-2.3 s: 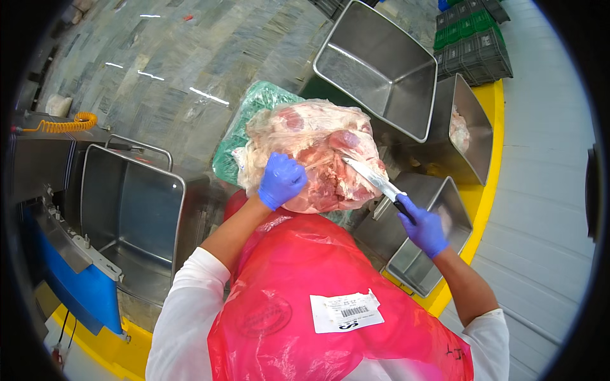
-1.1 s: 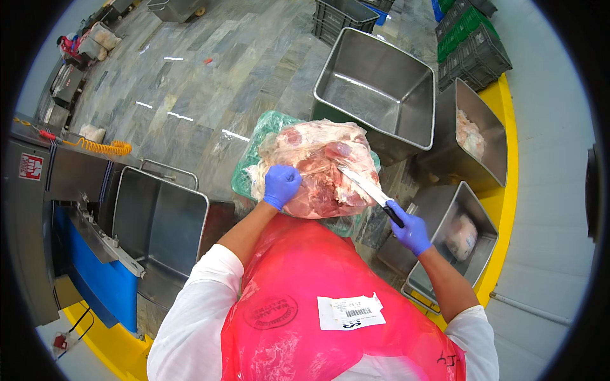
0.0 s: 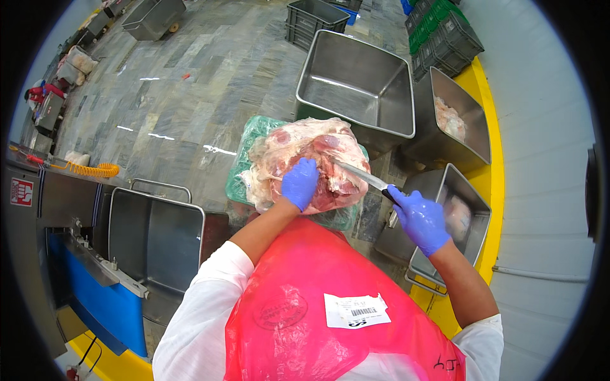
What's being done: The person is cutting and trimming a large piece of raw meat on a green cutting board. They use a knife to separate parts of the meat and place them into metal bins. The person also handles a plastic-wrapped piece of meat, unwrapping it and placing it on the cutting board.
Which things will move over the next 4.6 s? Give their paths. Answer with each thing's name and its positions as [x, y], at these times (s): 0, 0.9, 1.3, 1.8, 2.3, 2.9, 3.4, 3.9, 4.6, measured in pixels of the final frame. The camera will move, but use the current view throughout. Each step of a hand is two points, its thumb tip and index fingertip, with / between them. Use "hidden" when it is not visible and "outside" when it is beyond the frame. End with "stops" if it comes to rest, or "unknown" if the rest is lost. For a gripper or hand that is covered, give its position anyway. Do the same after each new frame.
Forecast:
black-handled knife: [370, 179] [357, 198] [353, 201] [353, 197] [366, 194] [350, 164] [360, 138] [371, 151] [375, 196]
left hand: [318, 173]/[310, 169] [313, 166]/[306, 173] [307, 158]/[300, 166] [305, 153]/[297, 164] [321, 168]/[314, 172] [321, 178]/[316, 181] [318, 189]/[313, 188] [314, 179]/[307, 182] [325, 160]/[311, 163]
right hand: [398, 209]/[394, 189] [374, 236]/[370, 208] [363, 234]/[365, 212] [363, 231]/[366, 209] [388, 226]/[388, 203] [389, 192]/[374, 168] [390, 127]/[376, 123] [400, 144]/[394, 142] [399, 231]/[396, 210]

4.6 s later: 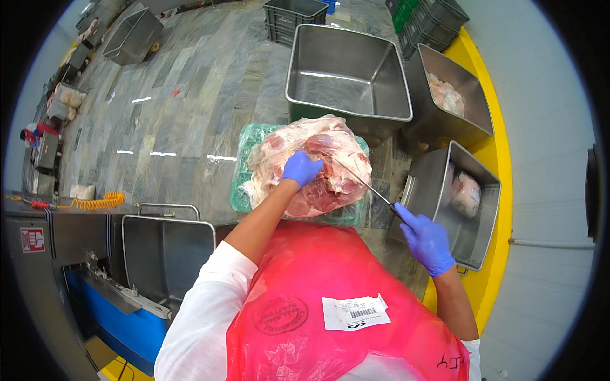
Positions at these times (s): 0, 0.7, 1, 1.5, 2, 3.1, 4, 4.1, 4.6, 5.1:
black-handled knife: [376, 193] [362, 180] [354, 165] [341, 132] [363, 134] [388, 196] [389, 208] [389, 208] [393, 202] [375, 203]
left hand: [322, 163]/[308, 167] [319, 164]/[316, 167] [321, 166]/[319, 167] [322, 177]/[321, 178] [317, 180]/[315, 175] [304, 146]/[297, 139] [310, 107]/[308, 113] [312, 110]/[310, 115] [284, 125]/[275, 135] [279, 133]/[272, 143]
right hand: [404, 226]/[399, 205] [396, 209]/[382, 187] [393, 187]/[372, 168] [363, 120]/[356, 120] [389, 115]/[383, 116] [412, 228]/[415, 209] [409, 236]/[412, 219] [409, 235]/[412, 218] [419, 228]/[418, 209] [406, 229]/[404, 209]

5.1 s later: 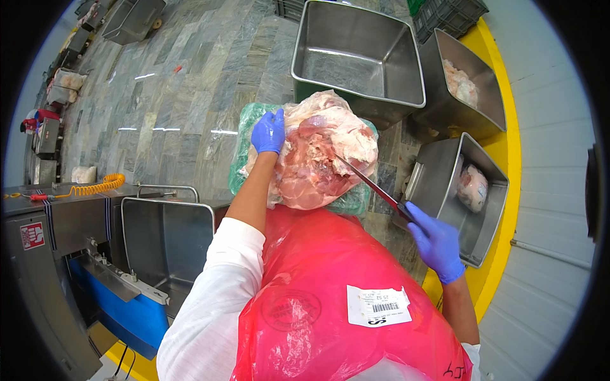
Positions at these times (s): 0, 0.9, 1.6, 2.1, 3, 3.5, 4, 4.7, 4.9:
black-handled knife: [382, 194] [409, 193] [420, 190] [415, 172] [347, 95] [363, 124] [370, 165] [372, 162] [387, 158]
left hand: [282, 111]/[274, 121] [336, 171]/[338, 142] [331, 178]/[328, 151] [292, 124]/[284, 105] [305, 115]/[301, 115] [298, 115]/[299, 112] [293, 113]/[295, 111] stops
right hand: [412, 226]/[412, 205] [431, 230]/[436, 211] [446, 221]/[448, 206] [444, 199]/[443, 179] [386, 89]/[378, 88] [403, 145]/[386, 124] [389, 198]/[386, 178] [389, 193]/[387, 172] [417, 195]/[411, 171]

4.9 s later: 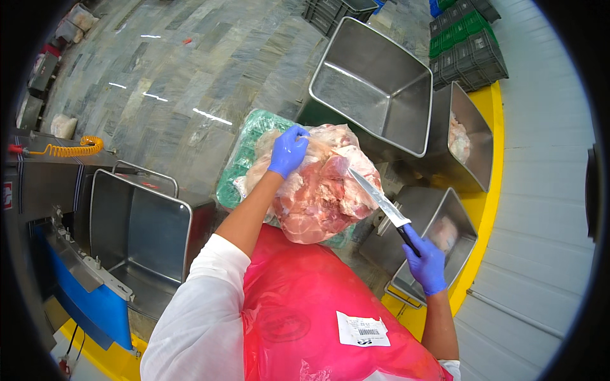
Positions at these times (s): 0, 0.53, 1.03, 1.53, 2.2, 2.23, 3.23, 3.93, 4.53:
black-handled knife: [388, 209] [404, 166] [402, 139] [400, 173] [393, 172] [394, 176] [378, 191] [386, 217] [364, 219]
left hand: [305, 138]/[304, 136] [307, 148]/[306, 145] [303, 154]/[303, 151] [302, 153]/[301, 150] [302, 154]/[300, 153] [303, 152]/[301, 152] [294, 145]/[292, 151] [326, 159]/[311, 151] [312, 154]/[309, 153]
right hand: [406, 249]/[407, 227] [442, 192]/[431, 172] [443, 141]/[424, 131] [438, 203]/[431, 182] [421, 197]/[414, 177] [419, 204]/[413, 182] [388, 218]/[392, 201] [408, 262]/[411, 239] [374, 256]/[379, 235]

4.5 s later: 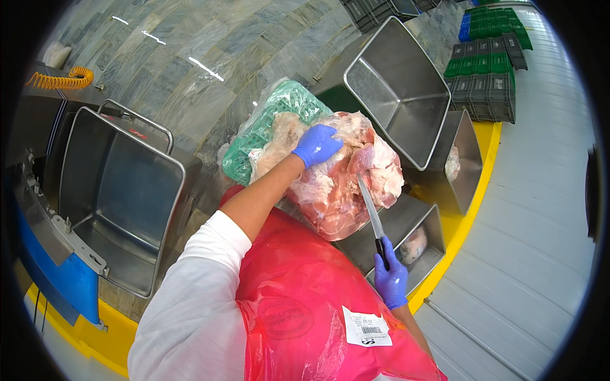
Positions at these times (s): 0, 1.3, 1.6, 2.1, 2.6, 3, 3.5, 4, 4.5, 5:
black-handled knife: [376, 221] [366, 222] [406, 218] [414, 224] [385, 235] [388, 229] [389, 228] [402, 228] [393, 218] [385, 211]
large piece of raw meat: [333, 173] [330, 173] [332, 170] [335, 173] [341, 174] [335, 175] [333, 173] [329, 171] [326, 170] [321, 168]
left hand: [341, 143]/[334, 141] [320, 118]/[313, 122] [326, 134]/[320, 111] [340, 155]/[358, 122] [341, 173]/[377, 142] [349, 167]/[366, 138] [343, 136]/[344, 111] [337, 138]/[326, 135] [314, 146]/[309, 153] [306, 172]/[300, 170]
right hand: [378, 258]/[387, 240] [369, 256]/[381, 240] [407, 255]/[419, 237] [414, 261]/[424, 244] [386, 274]/[395, 258] [388, 268]/[399, 251] [391, 265]/[402, 248] [406, 270]/[416, 250] [404, 264]/[414, 242] [405, 256]/[410, 232]

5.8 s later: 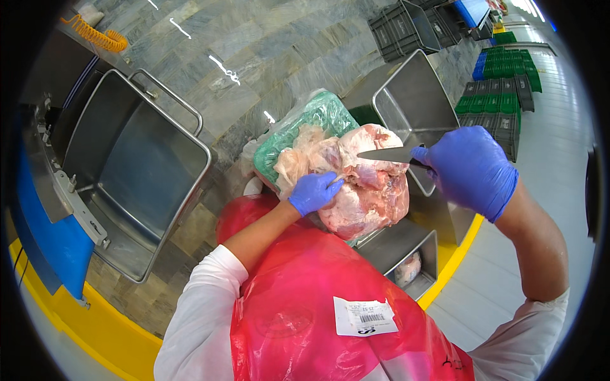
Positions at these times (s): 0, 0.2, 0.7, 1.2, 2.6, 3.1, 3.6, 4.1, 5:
black-handled knife: [398, 155] [397, 153] [395, 186] [383, 193] [390, 186] [380, 205] [381, 203] [379, 201] [393, 238]
left hand: [340, 189]/[335, 184] [340, 186]/[331, 186] [336, 185]/[326, 187] [332, 183]/[325, 184] [335, 187]/[326, 188] [329, 182]/[319, 184] [340, 175]/[328, 171] [342, 150]/[341, 160] [348, 154]/[338, 145]
right hand: [440, 173]/[436, 168] [435, 171]/[429, 161] [416, 217]/[410, 192] [387, 219]/[394, 199] [415, 221]/[407, 193] [392, 232]/[398, 215] [382, 234]/[389, 214] [379, 234]/[383, 219] [401, 278]/[409, 266]

